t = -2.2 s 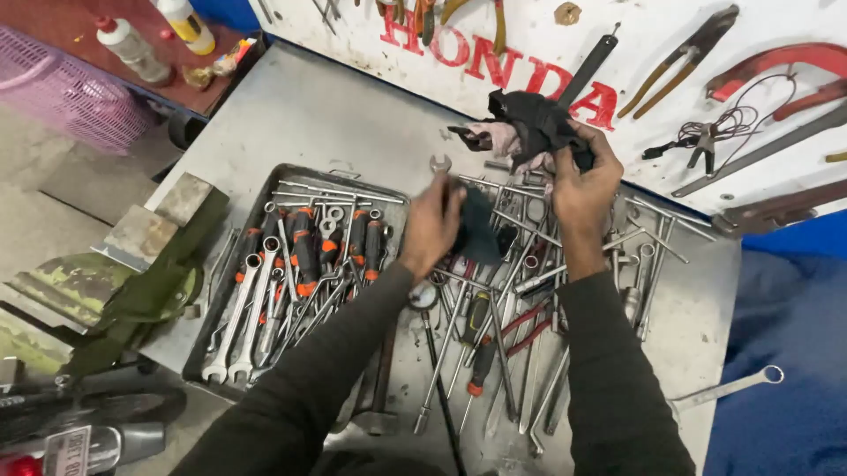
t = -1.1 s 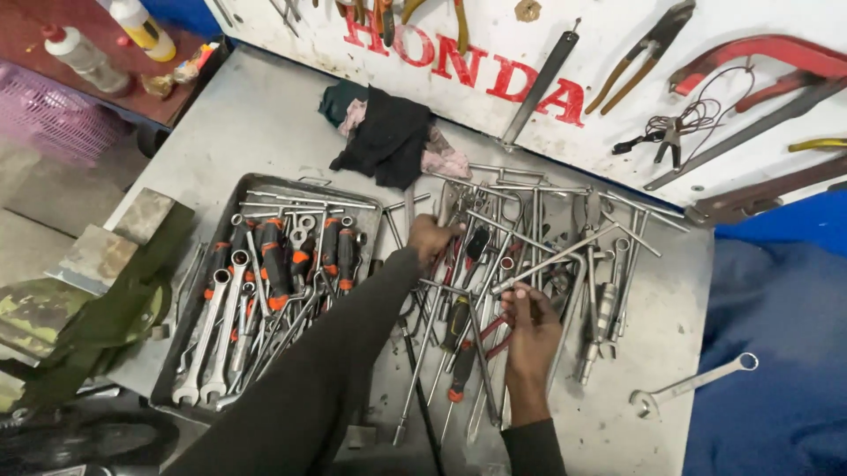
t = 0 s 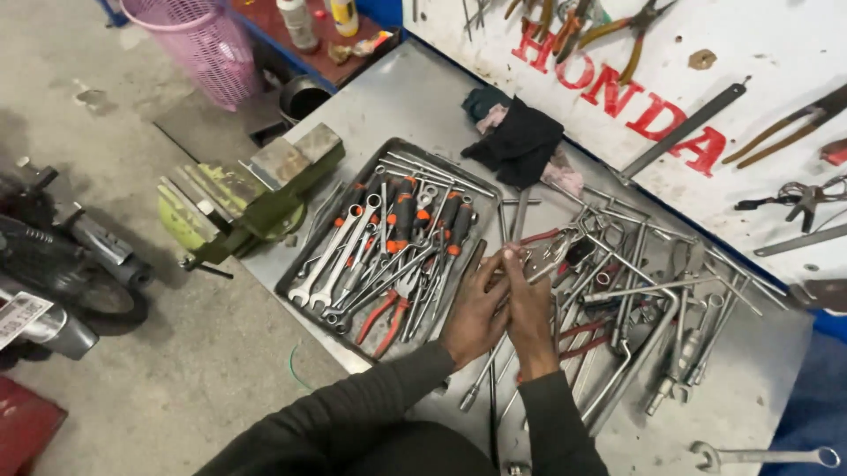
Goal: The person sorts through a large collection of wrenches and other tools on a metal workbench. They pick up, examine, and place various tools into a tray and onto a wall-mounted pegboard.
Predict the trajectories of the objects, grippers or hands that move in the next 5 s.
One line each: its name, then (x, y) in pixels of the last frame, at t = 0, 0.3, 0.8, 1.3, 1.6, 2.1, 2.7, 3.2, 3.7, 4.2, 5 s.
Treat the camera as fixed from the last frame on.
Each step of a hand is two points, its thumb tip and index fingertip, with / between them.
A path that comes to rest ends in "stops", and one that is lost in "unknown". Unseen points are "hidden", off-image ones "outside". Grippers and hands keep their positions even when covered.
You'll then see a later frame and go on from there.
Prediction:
silver locking pliers: (545, 257) (425, 248) (357, 234) stops
long offset ring wrench: hidden hidden hidden hidden hidden hidden (642, 370) (642, 370) (642, 370) (642, 370) (638, 352)
left hand: (514, 296)/(527, 263) (427, 284)/(408, 247) (380, 283)/(354, 247) (371, 234)/(366, 226) (392, 207)/(376, 201) (380, 227)/(373, 228) (456, 242)/(456, 223) (576, 318)/(585, 294) (551, 312)/(553, 301) (547, 315)/(550, 306) (532, 343)/(532, 348)
right hand: (508, 247)/(503, 244) (426, 264)/(420, 267) (371, 250)/(391, 220) (390, 223)/(393, 186) (394, 249)/(406, 222) (397, 229)/(421, 202) (466, 282)/(475, 263) (590, 345)/(594, 334) (577, 366)/(578, 360) (541, 356)/(565, 364) (590, 334)/(592, 335)

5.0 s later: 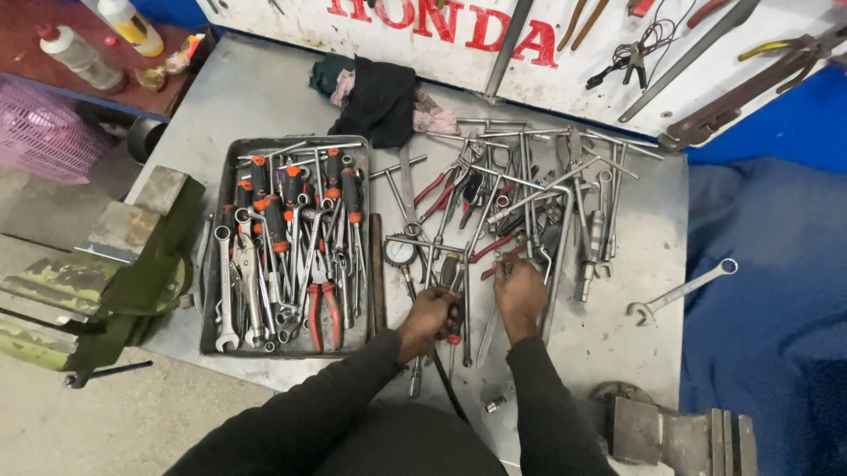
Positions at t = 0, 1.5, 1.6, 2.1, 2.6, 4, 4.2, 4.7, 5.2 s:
silver combination wrench: (443, 317) (453, 310) (455, 309) (446, 268) (430, 265) (432, 296) hidden hidden hidden
long offset ring wrench: (536, 264) (496, 313) (485, 308) (470, 264) (452, 258) (497, 313) stops
left hand: (453, 294)/(459, 298) (460, 301)/(472, 297) (465, 301)/(474, 296) (453, 257)/(461, 249) (434, 253)/(444, 241) (447, 293)/(446, 286) (449, 283)/(452, 275) (473, 247)/(476, 244) (506, 199)/(511, 183)
right hand: (499, 263)/(503, 262) (482, 327)/(488, 323) (473, 326)/(475, 318) (464, 283)/(476, 273) (451, 277)/(452, 263) (488, 321)/(496, 315) (510, 320)/(510, 313) (522, 279)/(522, 274) (533, 260)/(532, 258)

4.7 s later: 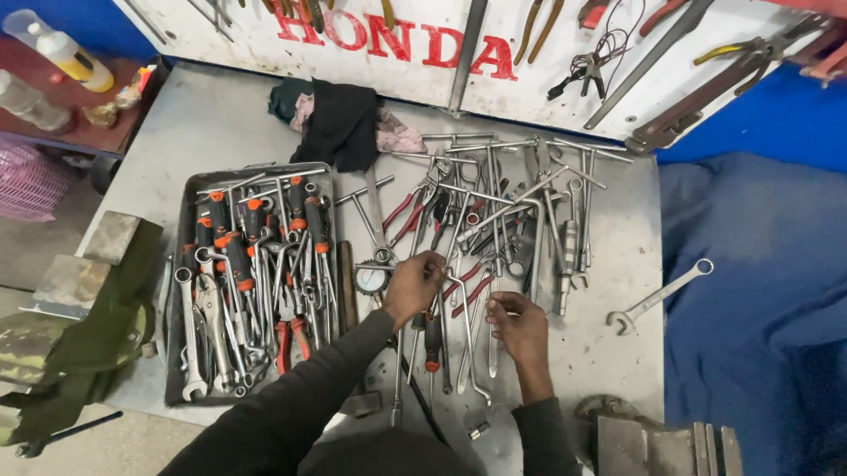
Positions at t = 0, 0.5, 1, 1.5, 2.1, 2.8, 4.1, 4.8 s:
black hex key set in red holder: (441, 209) (443, 205) (445, 201) (441, 205) (434, 230) (356, 299) (285, 202) (282, 212)
left hand: (441, 271)/(444, 267) (473, 218)/(476, 202) (460, 222)/(453, 194) (460, 219)/(450, 187) (431, 222)/(406, 210) (316, 299)/(327, 289) (285, 227)/(281, 183) (406, 204)/(401, 194)
right hand: (492, 303)/(493, 296) (503, 281)/(502, 278) (491, 283)/(490, 281) (496, 293)/(494, 292) (478, 296)/(475, 295) (383, 307)/(374, 264) (365, 286)/(362, 294) (445, 218)/(448, 196)

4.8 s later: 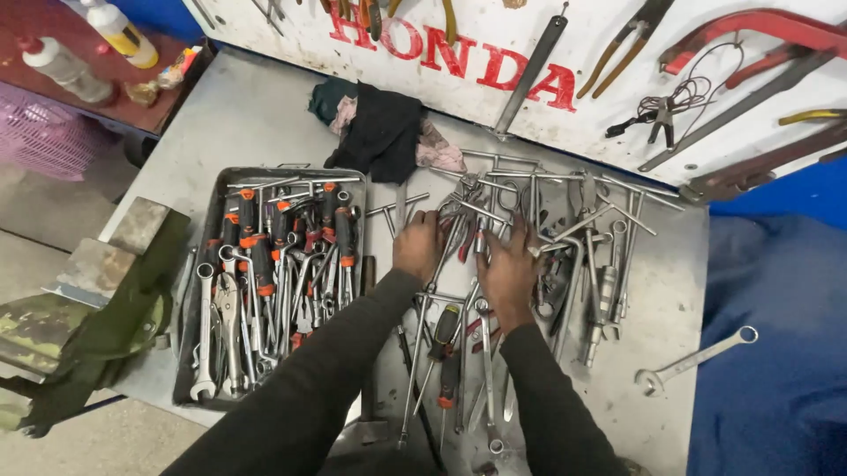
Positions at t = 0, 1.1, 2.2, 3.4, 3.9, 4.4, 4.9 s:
red and black cutting pliers: (467, 238) (468, 194) (457, 278) (430, 284) (458, 308) (446, 297) (447, 287)
black-handled pliers: hidden hidden hidden (581, 295) (581, 295) (582, 279) (588, 329)
deep steel socket: hidden hidden hidden (617, 294) (466, 334) (449, 336) (455, 320)
steel T-handle socket wrench: (569, 231) (569, 231) (569, 231) (470, 332) stops
left hand: (439, 233)/(434, 221) (474, 206)/(472, 221) (469, 316)/(466, 262) (459, 303)/(459, 285) (489, 337)/(488, 323) (489, 335)/(472, 315) (476, 318)/(476, 306)
right hand: (479, 255)/(486, 233) (524, 275)/(527, 275) (544, 264)/(546, 262) (488, 337)/(485, 322) (575, 348)/(555, 346) (579, 297)/(568, 308) (585, 363)/(587, 355)

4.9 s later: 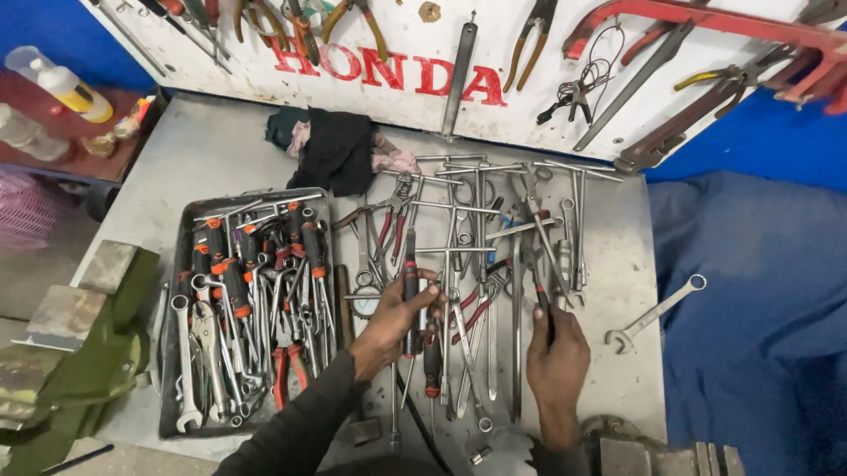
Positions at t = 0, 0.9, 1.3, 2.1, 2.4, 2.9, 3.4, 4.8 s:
red and black cutting pliers: (410, 271) (339, 307) (290, 321) (263, 331) (266, 340) hidden hidden (243, 356)
black-handled pliers: (540, 284) (421, 307) (332, 313) (316, 349) stops
deep steel socket: (423, 301) hidden hidden hidden hidden hidden hidden (230, 336)
wide flat ring spanner: hidden hidden hidden hidden hidden hidden (535, 183) (533, 210)
stubby orange and black screwdriver: hidden hidden hidden (534, 218) (534, 218) (534, 218) (539, 214) (542, 248)
left hand: (435, 288)/(435, 278) (337, 342)/(345, 326) (282, 344)/(278, 338) (266, 340)/(240, 348) (256, 337)/(216, 321) (272, 323)/(230, 308) (279, 300)/(232, 285) (494, 310)/(494, 308)
right hand: (540, 313)/(543, 308) (430, 336)/(416, 338) (328, 325)/(319, 325) (367, 345)/(360, 347) (392, 343)/(384, 345) (543, 244)/(544, 240) (541, 226)/(553, 212) (521, 249)/(532, 260)

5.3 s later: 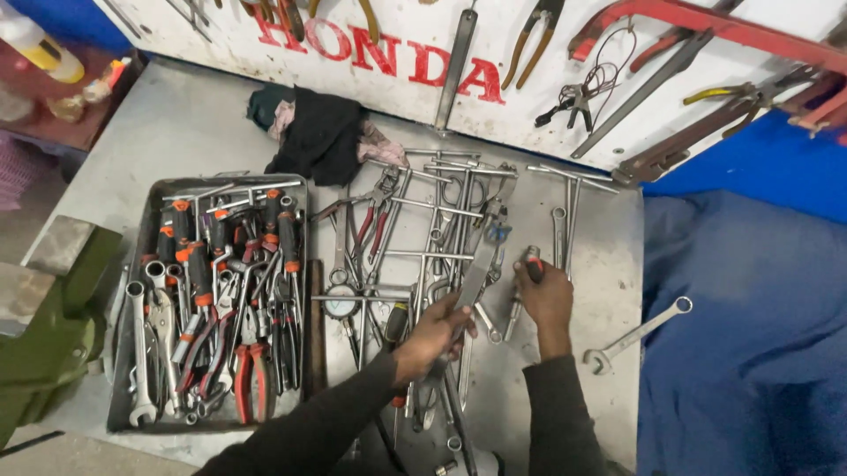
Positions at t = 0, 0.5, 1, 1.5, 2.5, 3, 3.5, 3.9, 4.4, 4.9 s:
blue-handled pliers: (498, 235) (494, 227) (508, 230) (576, 235) (289, 305) (239, 290) stops
wide flat ring spanner: (478, 271) (410, 261) (494, 205) (516, 209) (214, 294) (186, 285) (179, 302) stops
stubby orange and black screwdriver: (533, 267) (504, 231) (522, 223) (596, 250) (294, 326) (203, 323) hidden hidden hidden hidden
large steel combination pliers: (492, 212) (492, 212) (484, 202) (501, 204) (215, 286) (206, 268) (211, 261) stops
steel T-handle socket wrench: (572, 231) (572, 231) (572, 231) (572, 231) (572, 231) (572, 231) (572, 231) (572, 231) (577, 229) (466, 291)
left hand: (471, 303)/(463, 294) (410, 301)/(410, 291) (481, 202)/(472, 206) (491, 207)/(494, 223) (203, 352)/(208, 335) (170, 326)/(167, 307) (310, 330)/(311, 312) (441, 309)/(444, 295) (482, 298)/(482, 295) (480, 330)/(468, 308)
right hand: (516, 261)/(523, 277) (495, 241)/(508, 245) (508, 227)/(514, 228) (582, 237)/(577, 252) (274, 327)/(287, 347) (201, 348)/(225, 302) (385, 392)/(384, 386) (582, 296)/(583, 291) (576, 260)/(567, 275) (478, 378)/(466, 386)

